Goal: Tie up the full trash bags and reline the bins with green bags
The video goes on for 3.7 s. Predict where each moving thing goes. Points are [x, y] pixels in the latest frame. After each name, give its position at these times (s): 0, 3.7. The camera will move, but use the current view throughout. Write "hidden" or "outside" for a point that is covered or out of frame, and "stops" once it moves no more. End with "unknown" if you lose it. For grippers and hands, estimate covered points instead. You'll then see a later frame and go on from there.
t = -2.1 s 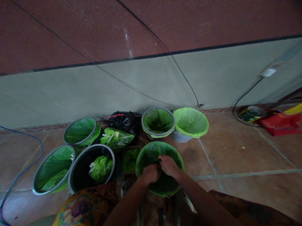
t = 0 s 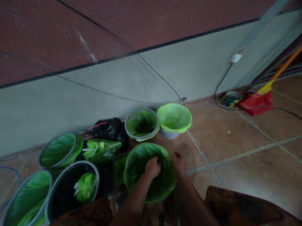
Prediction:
gray bin rim ring: [142, 124] [150, 169]

